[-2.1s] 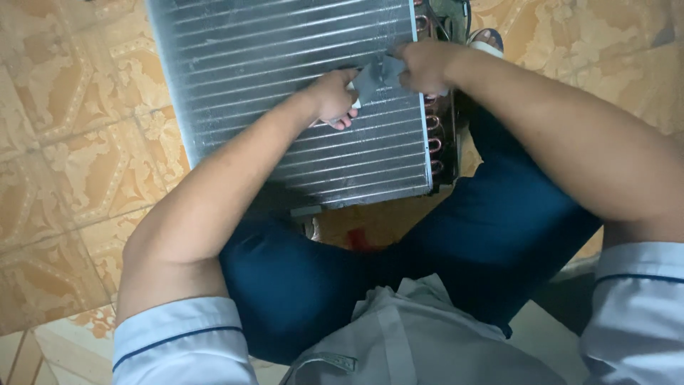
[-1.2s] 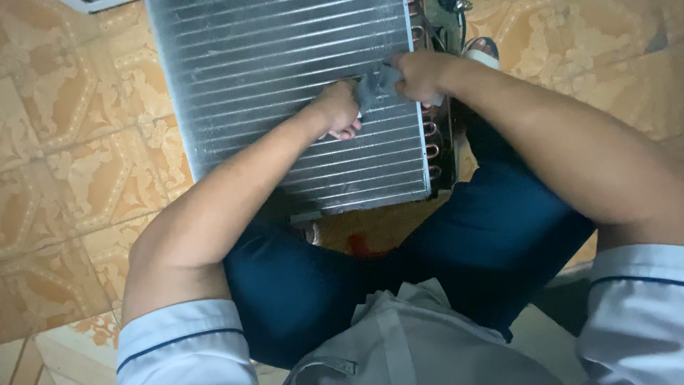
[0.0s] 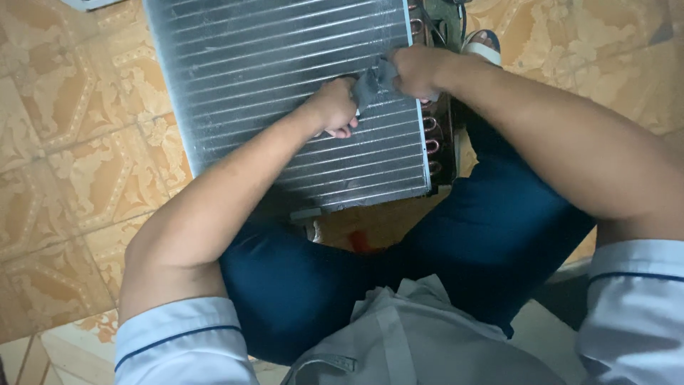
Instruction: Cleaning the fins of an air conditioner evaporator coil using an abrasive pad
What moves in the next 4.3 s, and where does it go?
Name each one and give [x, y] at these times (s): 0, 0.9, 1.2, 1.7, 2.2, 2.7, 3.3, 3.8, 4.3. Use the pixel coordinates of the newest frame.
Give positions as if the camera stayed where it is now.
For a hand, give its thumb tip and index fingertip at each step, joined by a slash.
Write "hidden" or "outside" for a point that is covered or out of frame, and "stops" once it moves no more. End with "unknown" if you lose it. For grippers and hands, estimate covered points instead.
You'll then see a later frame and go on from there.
gray abrasive pad strip: [375, 79] [375, 83] [373, 85] [374, 89] stops
left hand: [349, 101]/[360, 87] [346, 104]/[359, 101] [350, 104]/[359, 99] [348, 110]/[363, 91] [355, 104]/[357, 93] [354, 109]/[357, 99] [349, 111]/[364, 107] [348, 109]/[364, 101] [348, 107]/[366, 109]
right hand: [405, 81]/[403, 77] [405, 89]/[410, 84] [401, 91]/[412, 97] [406, 95]/[417, 106] [407, 102]/[408, 112] [408, 101]/[410, 112] [418, 99]/[418, 106] [410, 94]/[419, 106] [421, 104]/[415, 104]

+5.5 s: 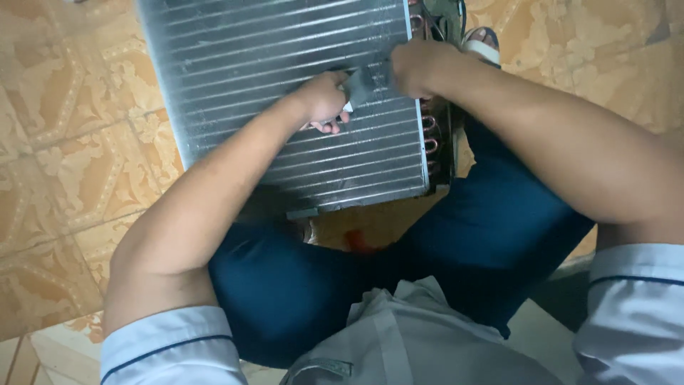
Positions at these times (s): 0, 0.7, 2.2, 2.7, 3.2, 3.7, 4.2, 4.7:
gray abrasive pad strip: [370, 79] [374, 73] [378, 66] [386, 86] [373, 62] stops
left hand: [332, 101]/[358, 95] [342, 91]/[355, 72] [359, 103]/[352, 84] [340, 126]/[348, 98] [345, 86]/[346, 83] [342, 94]/[349, 83] [344, 88]/[351, 76] [345, 88]/[354, 78]
right hand: [420, 85]/[421, 87] [416, 75]/[429, 73] [420, 81]/[437, 71] [452, 86]/[427, 65] [424, 65]/[415, 50] [420, 64]/[435, 67] [412, 63]/[435, 76] [411, 64]/[432, 77]

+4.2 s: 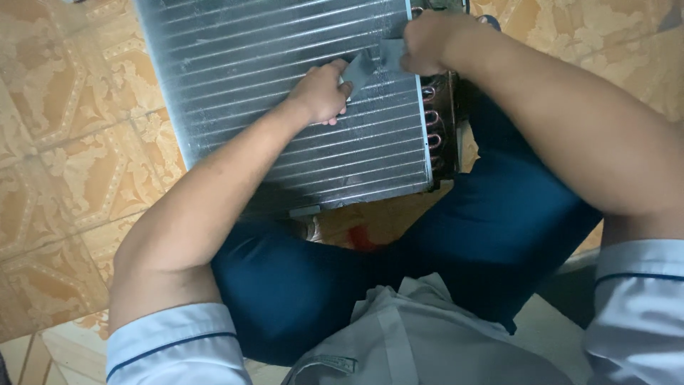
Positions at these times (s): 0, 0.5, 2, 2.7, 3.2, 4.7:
right hand: [413, 58]/[437, 72] [412, 59]/[434, 72] [413, 64]/[428, 78] [411, 64]/[423, 77] [406, 66]/[417, 73] [407, 61]/[419, 69]

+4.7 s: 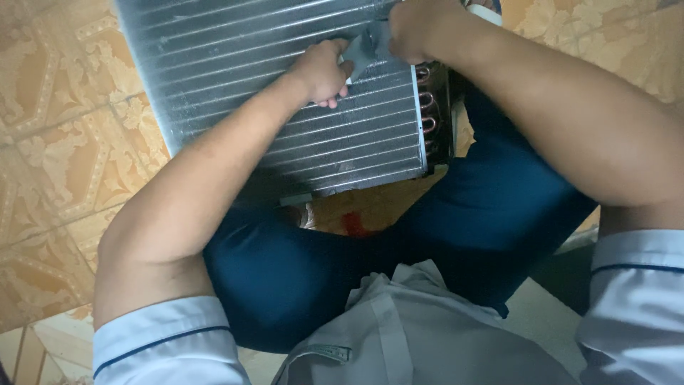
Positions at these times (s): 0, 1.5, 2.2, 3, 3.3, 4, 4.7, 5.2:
left hand: [346, 63]/[350, 41] [348, 66]/[362, 58] [346, 72]/[355, 60] [344, 73]/[359, 75] [345, 74]/[358, 81] [348, 66]/[357, 75] stops
right hand: [404, 40]/[417, 48] [391, 55]/[415, 62] [407, 51]/[423, 61] [416, 58]/[419, 67] [401, 53]/[410, 59] stops

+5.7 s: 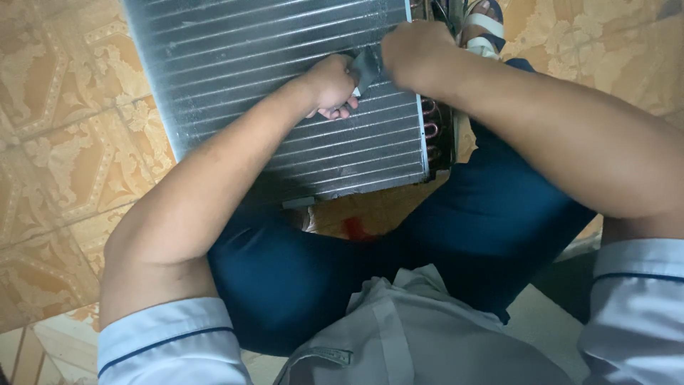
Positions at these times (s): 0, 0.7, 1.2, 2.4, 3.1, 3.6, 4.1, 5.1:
left hand: [351, 79]/[364, 81] [354, 76]/[362, 78] [350, 80]/[362, 66] [352, 80]/[362, 74] [351, 84]/[362, 71] [351, 84]/[363, 71] [349, 83]/[364, 72] [351, 82]/[360, 65]
right hand: [404, 62]/[410, 67] [400, 56]/[405, 58] [402, 58]/[408, 58] [409, 58]/[410, 58] [408, 59]/[410, 57] [412, 57]/[412, 54] [407, 55]/[410, 53] [404, 63]/[411, 63]

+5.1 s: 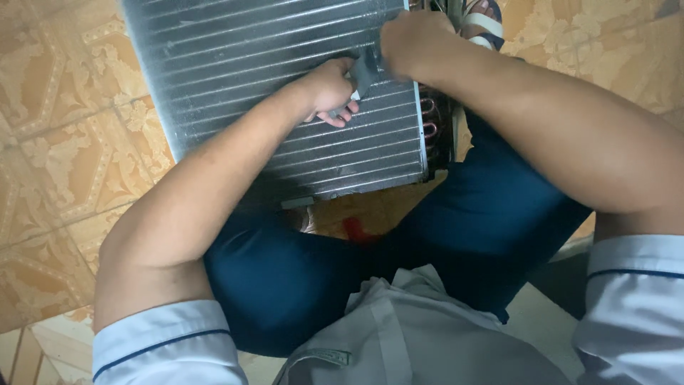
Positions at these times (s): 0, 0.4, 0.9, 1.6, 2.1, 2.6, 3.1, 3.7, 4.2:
right hand: [403, 62]/[411, 63] [402, 64]/[411, 66] [398, 61]/[410, 56] [407, 57]/[412, 56] [410, 59]/[413, 60] [409, 58]/[410, 56] [410, 58]/[407, 52] [401, 59]/[401, 52] [395, 62]/[408, 64]

